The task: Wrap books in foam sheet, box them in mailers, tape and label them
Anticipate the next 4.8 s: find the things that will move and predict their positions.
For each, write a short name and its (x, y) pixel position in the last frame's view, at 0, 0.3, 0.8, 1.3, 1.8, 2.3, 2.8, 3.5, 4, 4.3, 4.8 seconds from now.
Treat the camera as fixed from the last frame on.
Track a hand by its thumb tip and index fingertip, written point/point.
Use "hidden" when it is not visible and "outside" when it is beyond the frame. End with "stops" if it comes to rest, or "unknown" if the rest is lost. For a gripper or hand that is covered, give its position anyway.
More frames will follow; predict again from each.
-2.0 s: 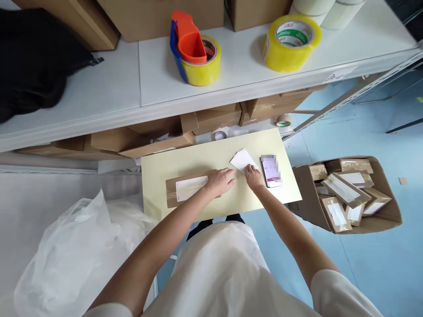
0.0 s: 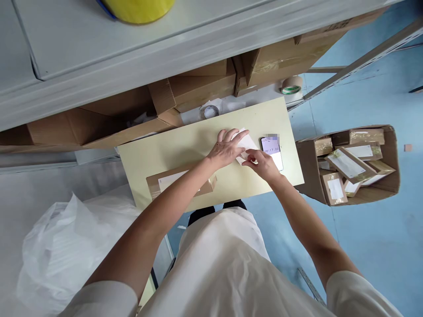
white shipping label: (247, 145) (245, 148) (226, 136) (227, 145) (216, 139) (212, 159) (167, 218) (130, 259) (129, 251) (122, 249) (150, 229)
left hand: (241, 152)/(244, 154) (239, 150)/(241, 153) (217, 132)/(214, 121) (232, 137)/(232, 143) (225, 129)/(224, 133) (211, 148)/(211, 142) (161, 233)/(163, 220) (111, 299)/(131, 273) (115, 288)/(136, 268) (122, 280)/(139, 267) (131, 233)/(134, 232)
right hand: (243, 162)/(244, 154) (244, 162)/(251, 143) (236, 137)/(237, 141) (235, 144)/(233, 148) (234, 148)/(234, 133) (219, 160)/(221, 141) (172, 235)/(170, 222) (140, 279)/(132, 273) (138, 280)/(130, 276) (131, 280)/(135, 269) (157, 245)/(168, 236)

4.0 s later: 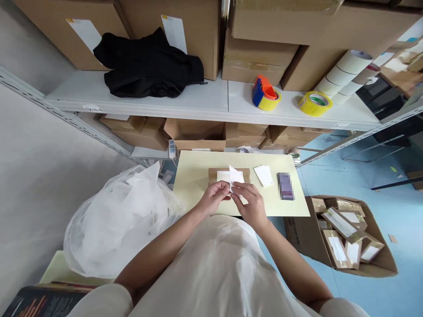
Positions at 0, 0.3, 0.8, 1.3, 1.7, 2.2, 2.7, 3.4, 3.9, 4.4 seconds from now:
white shipping label: (235, 177) (230, 176) (237, 177) (251, 167) (256, 179) (245, 173) (243, 180) (231, 180) stops
label backing paper: hidden hidden (233, 163) (218, 149) (209, 129) hidden hidden hidden hidden hidden
left hand: (230, 188)/(229, 193) (233, 186)/(232, 191) (230, 174)/(226, 178) (205, 143)/(203, 144) (199, 128)/(202, 129) (247, 188)/(244, 184) (229, 184)/(227, 185) (219, 181)/(217, 181) (218, 179)/(215, 177) (215, 179)/(211, 173)
right hand: (234, 195)/(230, 191) (233, 191)/(232, 190) (248, 179)/(247, 183) (266, 178)/(265, 183) (265, 180)/(263, 184) (252, 175)/(250, 179) (258, 180)/(261, 174) (243, 176)/(243, 180) (241, 176)/(241, 178) (246, 177)/(248, 170)

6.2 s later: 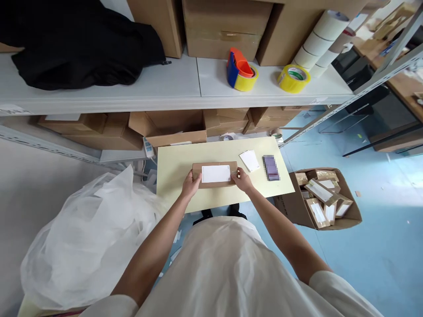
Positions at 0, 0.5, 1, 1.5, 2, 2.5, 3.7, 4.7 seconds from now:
taped brown cardboard mailer: (215, 174) (283, 185) outside (412, 216) hidden hidden hidden hidden
white shipping label: (216, 173) (266, 189) (404, 199) hidden hidden hidden hidden hidden
right hand: (233, 176)/(235, 170) (289, 197)/(287, 193) unknown

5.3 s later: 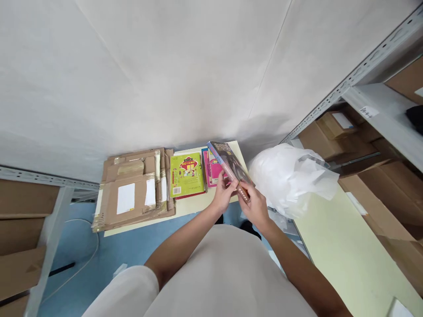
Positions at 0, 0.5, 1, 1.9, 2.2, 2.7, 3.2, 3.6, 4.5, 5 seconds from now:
dark book with dragon cover: (231, 169) (293, 195) (406, 279) outside outside outside outside outside outside outside
left hand: (236, 179)/(228, 168) (278, 208)/(276, 192) (381, 266)/(368, 244) (369, 245)/(354, 236) (376, 240)/(361, 233) (388, 247)/(375, 248) (400, 252)/(382, 240) (406, 253)/(386, 246) (398, 263)/(376, 255) outside/(398, 250)
right hand: (240, 195)/(237, 183) (296, 224)/(302, 208) outside outside outside outside outside outside outside outside

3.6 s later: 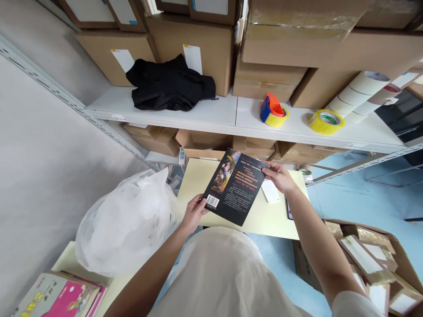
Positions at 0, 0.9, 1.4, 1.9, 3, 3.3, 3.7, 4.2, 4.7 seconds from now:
dark book with dragon cover: (236, 186) (238, 188) (233, 185) (237, 188) (231, 186) (231, 182) (215, 183) (201, 179) (199, 178)
left hand: (207, 199)/(208, 197) (214, 205)/(214, 205) (217, 187)/(218, 186) (226, 169)/(217, 161) (209, 167)/(208, 162) (215, 194)/(214, 186) (199, 194)/(199, 185) (186, 185)/(188, 179) (184, 186)/(186, 180)
right hand: (263, 170)/(259, 164) (261, 167)/(258, 162) (252, 192)/(249, 184) (244, 201)/(243, 190) (249, 189)/(244, 185) (248, 188)/(245, 186) (226, 190)/(225, 186) (209, 185)/(208, 185) (208, 185)/(207, 182)

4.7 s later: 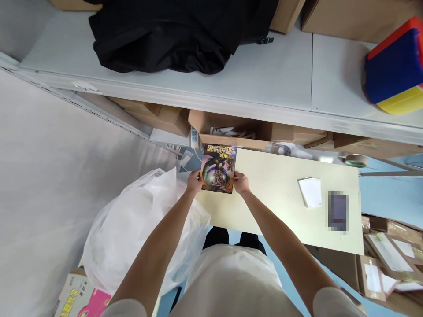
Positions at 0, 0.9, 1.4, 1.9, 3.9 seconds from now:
dark book with dragon cover: (218, 168) (221, 177) stops
orange and blue tape dispenser with yellow tape: (397, 69) (397, 69) (390, 77) outside outside
left hand: (201, 178)/(203, 170) (249, 175)/(255, 169) (406, 75)/(381, 69) outside (200, 265)/(195, 254)
right hand: (231, 180)/(229, 175) (292, 182)/(290, 174) outside/(413, 72) outside (167, 308)/(153, 302)

